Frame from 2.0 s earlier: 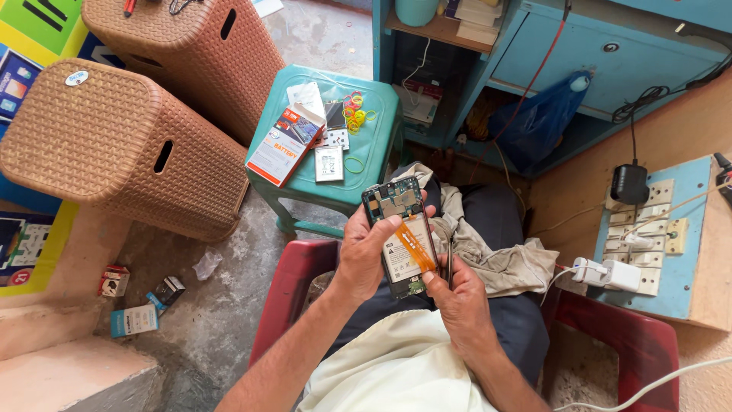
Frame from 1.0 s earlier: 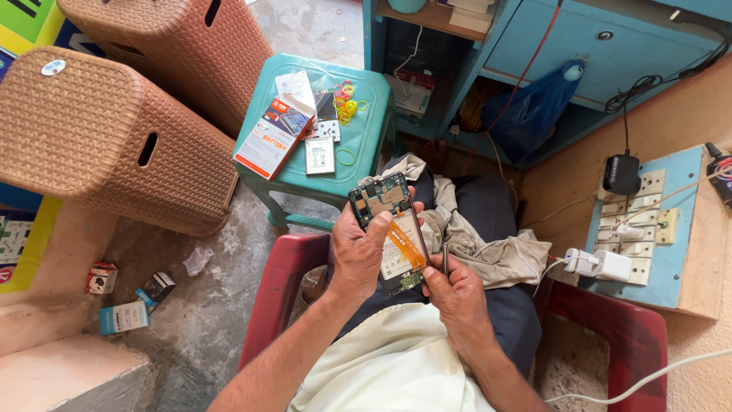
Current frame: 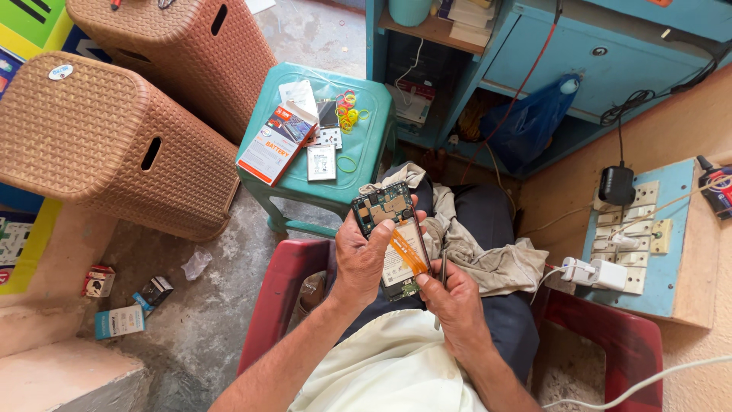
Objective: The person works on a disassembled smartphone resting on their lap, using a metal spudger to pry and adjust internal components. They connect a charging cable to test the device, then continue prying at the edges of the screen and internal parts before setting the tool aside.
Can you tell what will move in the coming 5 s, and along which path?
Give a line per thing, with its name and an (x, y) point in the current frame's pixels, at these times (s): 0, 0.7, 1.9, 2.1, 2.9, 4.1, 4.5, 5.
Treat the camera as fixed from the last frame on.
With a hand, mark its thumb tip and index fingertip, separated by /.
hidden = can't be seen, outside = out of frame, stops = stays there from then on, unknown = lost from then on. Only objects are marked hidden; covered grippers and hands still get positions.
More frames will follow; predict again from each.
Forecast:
disassembled smartphone: (395, 241) (389, 253) (373, 257) (372, 255) (369, 199) (372, 206) (383, 213) (401, 259)
metal spudger: (443, 280) (683, 64) outside stops
red charging cable: (524, 85) (524, 85) (519, 102) (517, 104) (456, 221) (457, 208) (458, 204) (459, 211)
left hand: (390, 219)/(395, 196) (380, 231)/(387, 206) (365, 251)/(365, 220) (363, 247)/(360, 216) (349, 177)/(351, 152) (360, 190)/(334, 162) (359, 196)/(342, 160) (373, 268)/(376, 233)
right hand: (421, 279)/(420, 272) (653, 80)/(671, 72) outside/(570, 8) outside/(570, 9) (431, 255)/(438, 242) (421, 255)/(413, 221) (440, 258)/(424, 227) (447, 276)/(446, 253)

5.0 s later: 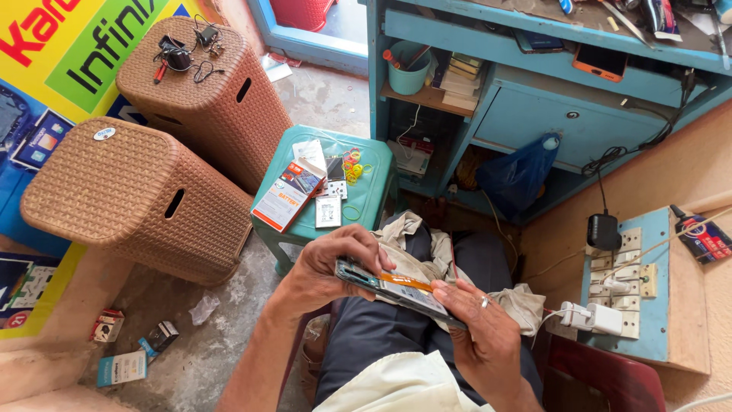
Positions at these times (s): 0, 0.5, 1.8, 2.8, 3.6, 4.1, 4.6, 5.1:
disassembled smartphone: (398, 293) (415, 263) (433, 248) (436, 244) stops
left hand: (372, 301)/(375, 268) (407, 241)/(405, 242) (429, 232)/(430, 199) (436, 229)/(432, 196) (435, 229)/(433, 197) (436, 229)/(433, 200) stops
right hand: (442, 311)/(440, 288) (440, 298)/(431, 297) (446, 290)/(438, 283) (444, 286)/(438, 279) stops

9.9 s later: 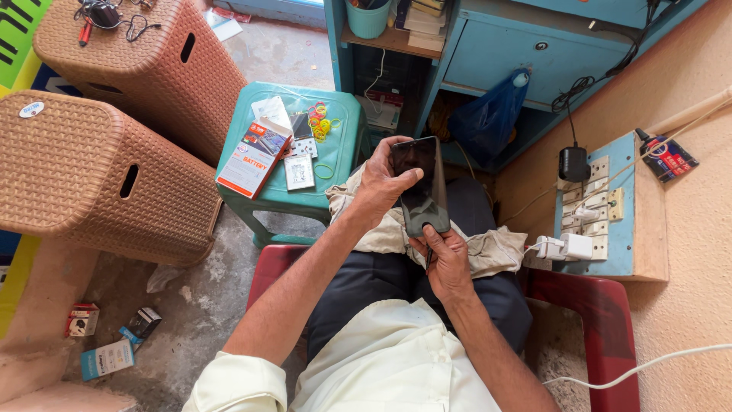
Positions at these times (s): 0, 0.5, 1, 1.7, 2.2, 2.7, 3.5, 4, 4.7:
left hand: (421, 172)/(412, 142) (420, 172)/(411, 142) (420, 173)/(411, 142) (421, 174)/(412, 143) (421, 173)/(413, 143) (421, 174)/(413, 143) (422, 171)/(425, 165) (424, 174)/(429, 169) (416, 168)/(419, 162)
right hand: (429, 228)/(424, 229) (429, 228)/(423, 228) (428, 229)/(424, 229) (427, 229)/(424, 228) (427, 229)/(423, 229) (427, 229)/(423, 228) (426, 230)/(422, 226) (414, 236)/(411, 226) (415, 237)/(408, 232)

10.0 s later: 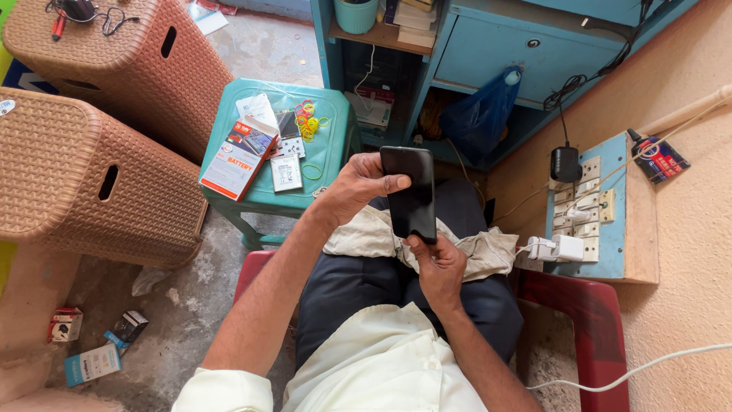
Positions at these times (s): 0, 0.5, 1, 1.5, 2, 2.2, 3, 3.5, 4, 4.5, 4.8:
disassembled smartphone: (411, 195) (408, 202) (403, 218) (412, 222) (421, 230) (424, 239) (421, 260) (419, 262) (415, 267) (411, 267) (417, 249)
red charging cable: hidden hidden (440, 200) (463, 194) (467, 195) (465, 196) (464, 199) (463, 200) (462, 203) (463, 203) (456, 200)
left hand: (404, 182)/(411, 172) (398, 197)/(405, 183) (374, 213)/(388, 203) (375, 237)/(388, 219) (393, 247)/(396, 230) (392, 255)/(396, 241) (385, 274)/(400, 264) (385, 278)/(396, 265) (385, 277)/(390, 261) (379, 277)/(382, 261) (388, 252)/(385, 238)
right hand: (410, 240)/(409, 237) (411, 240)/(416, 236) (453, 234)/(450, 219) (470, 231)/(462, 216) (475, 232)/(473, 219) (473, 237)/(482, 220) (472, 259)/(464, 234) (455, 267)/(462, 245) (447, 279)/(461, 259) (443, 284)/(459, 258) (452, 266)/(458, 249)

